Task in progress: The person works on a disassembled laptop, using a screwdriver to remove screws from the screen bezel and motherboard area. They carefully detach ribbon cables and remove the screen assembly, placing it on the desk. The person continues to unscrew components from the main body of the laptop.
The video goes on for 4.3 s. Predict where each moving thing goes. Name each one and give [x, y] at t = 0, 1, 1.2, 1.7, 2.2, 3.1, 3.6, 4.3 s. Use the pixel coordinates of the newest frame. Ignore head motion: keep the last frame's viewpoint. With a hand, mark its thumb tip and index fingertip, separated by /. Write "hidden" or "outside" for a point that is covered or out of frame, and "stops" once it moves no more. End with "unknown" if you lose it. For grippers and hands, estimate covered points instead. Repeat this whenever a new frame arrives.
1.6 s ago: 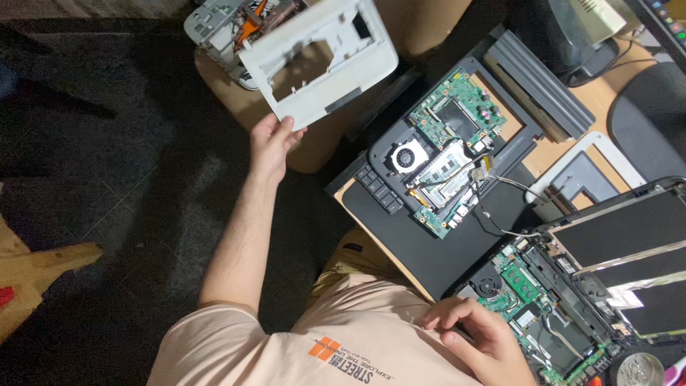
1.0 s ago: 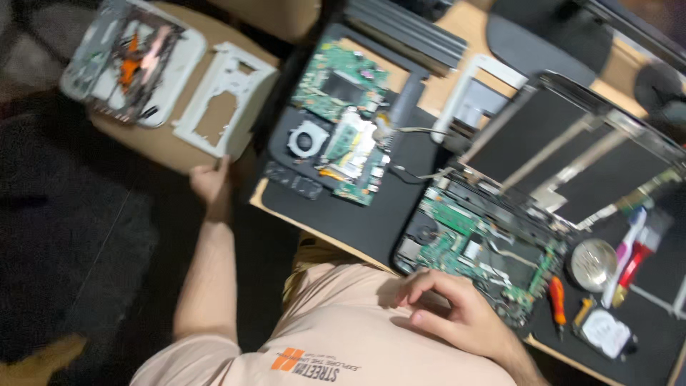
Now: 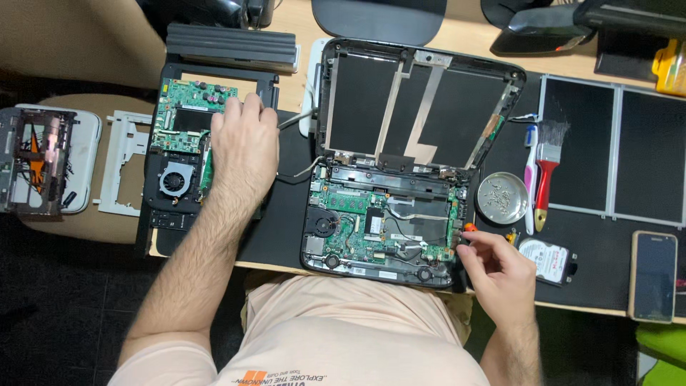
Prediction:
black disassembled laptop: [397, 168] [397, 168] [397, 168] [410, 185] [409, 180] [397, 192] stops
gray display cable: [294, 119] [379, 190] [380, 213] [402, 209] [402, 209] [390, 221] [388, 221] [398, 143]
orange-handled screwdriver: [471, 228] [471, 228] [471, 228] [471, 228] [486, 264] [484, 249] stops
left hand: [275, 131]/[266, 125] [378, 248]/[353, 201] [354, 253]/[318, 181] [330, 178]/[325, 139] [328, 139]/[336, 125] [364, 188]/[355, 191] [400, 192]/[403, 155] [404, 76]/[409, 77]
right hand: [463, 249]/[465, 236] [423, 190]/[417, 182] [427, 184]/[418, 177] [488, 180]/[517, 149] [487, 277]/[484, 260] [383, 272]/[389, 261] [403, 249]/[399, 246] [427, 146]/[424, 141]

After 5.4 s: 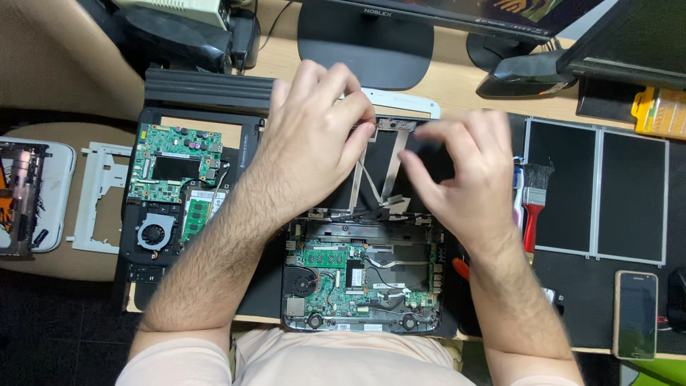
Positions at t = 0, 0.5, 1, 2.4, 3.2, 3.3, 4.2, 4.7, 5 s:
gray display cable: [371, 184] [367, 198] [366, 204] [368, 194] [367, 195] [368, 195] [371, 193] stops
left hand: [374, 124]/[363, 122] [369, 154]/[357, 153] [368, 161]/[353, 163] [374, 155]/[353, 141] [371, 154]/[355, 149] [370, 151]/[355, 150] [372, 138]/[358, 138] [376, 140]/[357, 139] [369, 139]/[357, 125]
right hand: [402, 145]/[422, 138] [390, 143]/[397, 138] [382, 138]/[407, 146] [392, 145]/[389, 126] [382, 134]/[381, 137] [383, 133]/[380, 137] [384, 140]/[412, 125] [385, 136]/[404, 132] [384, 136]/[400, 136]

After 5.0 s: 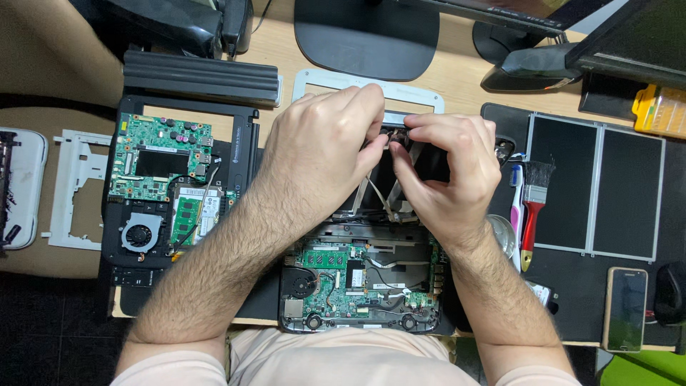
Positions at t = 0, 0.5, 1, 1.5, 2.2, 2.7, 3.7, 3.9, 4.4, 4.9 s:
gray display cable: [377, 192] [372, 175] [370, 173] [371, 176] [377, 162] [372, 173] [369, 193] [374, 197] [368, 195] [379, 210]
left hand: [377, 139]/[368, 124] [379, 139]/[369, 115] [369, 135]/[376, 120] [378, 131]/[376, 119] [385, 145]/[373, 143] [381, 146]/[372, 148] [380, 134]/[380, 125] [382, 145]/[379, 126] [370, 129]/[380, 122] [380, 148]/[370, 150]
right hand: [396, 136]/[416, 138] [358, 177]/[398, 170] [376, 175]/[383, 182] [377, 190]/[373, 181] [379, 178]/[374, 181] [365, 174]/[365, 170] [366, 169]/[361, 173] [365, 170]/[366, 179] [361, 176]/[362, 180] [363, 171]/[361, 182]

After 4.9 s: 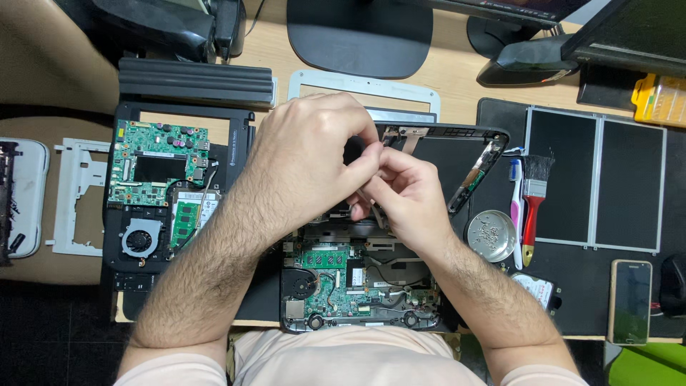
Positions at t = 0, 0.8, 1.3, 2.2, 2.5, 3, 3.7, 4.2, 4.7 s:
black disassembled laptop: [364, 222] [366, 222] [370, 224] [381, 317] [372, 362] [366, 329] [366, 326] [364, 317] [361, 310]
gray display cable: [375, 209] [370, 177] [373, 198] [376, 249] [362, 288] [362, 271] [363, 277] [364, 268] [363, 261]
left hand: [374, 147]/[364, 149] [369, 136]/[360, 138] [368, 128]/[359, 140] [370, 182]/[368, 190] [354, 226]/[351, 231] [351, 214]/[349, 219] [355, 221]/[351, 227] [358, 215]/[350, 222] [355, 206]/[355, 210]
right hand: [358, 171]/[356, 182] [366, 179]/[376, 182] [400, 335]/[404, 326] outside outside outside outside [377, 224]/[376, 202] [376, 221]/[374, 199]

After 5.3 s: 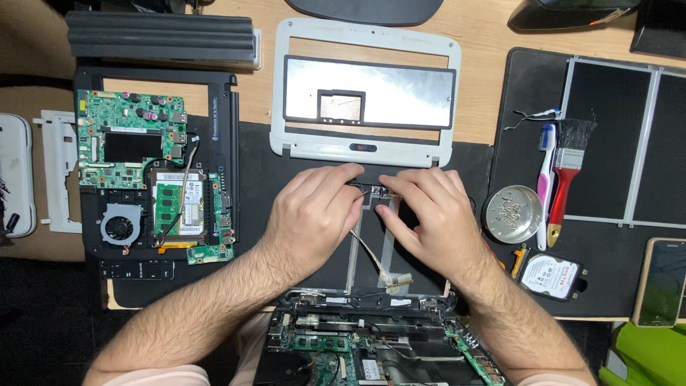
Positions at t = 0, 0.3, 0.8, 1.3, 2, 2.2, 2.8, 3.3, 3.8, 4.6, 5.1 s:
left hand: [363, 194]/[354, 197] [360, 192]/[354, 203] [362, 192]/[361, 192] [365, 194]/[363, 194] [361, 199]/[351, 206] [360, 203]/[366, 203] [365, 208]/[363, 209] [369, 211]/[367, 207] [366, 202]/[364, 205] [372, 200]/[361, 205] [363, 195]/[360, 204]

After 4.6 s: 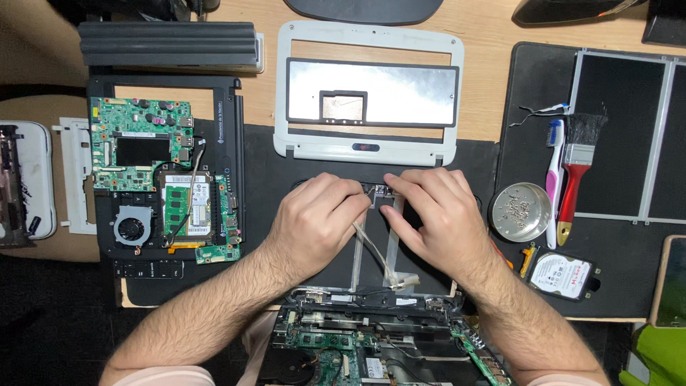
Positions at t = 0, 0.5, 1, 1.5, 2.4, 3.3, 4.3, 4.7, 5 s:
left hand: [373, 200]/[363, 205] [365, 195]/[361, 203] [363, 188]/[359, 193] [363, 191]/[359, 197] [365, 189]/[365, 197] [367, 188]/[366, 196] [371, 190]/[371, 185] [368, 188]/[366, 195] [368, 188]/[366, 195]

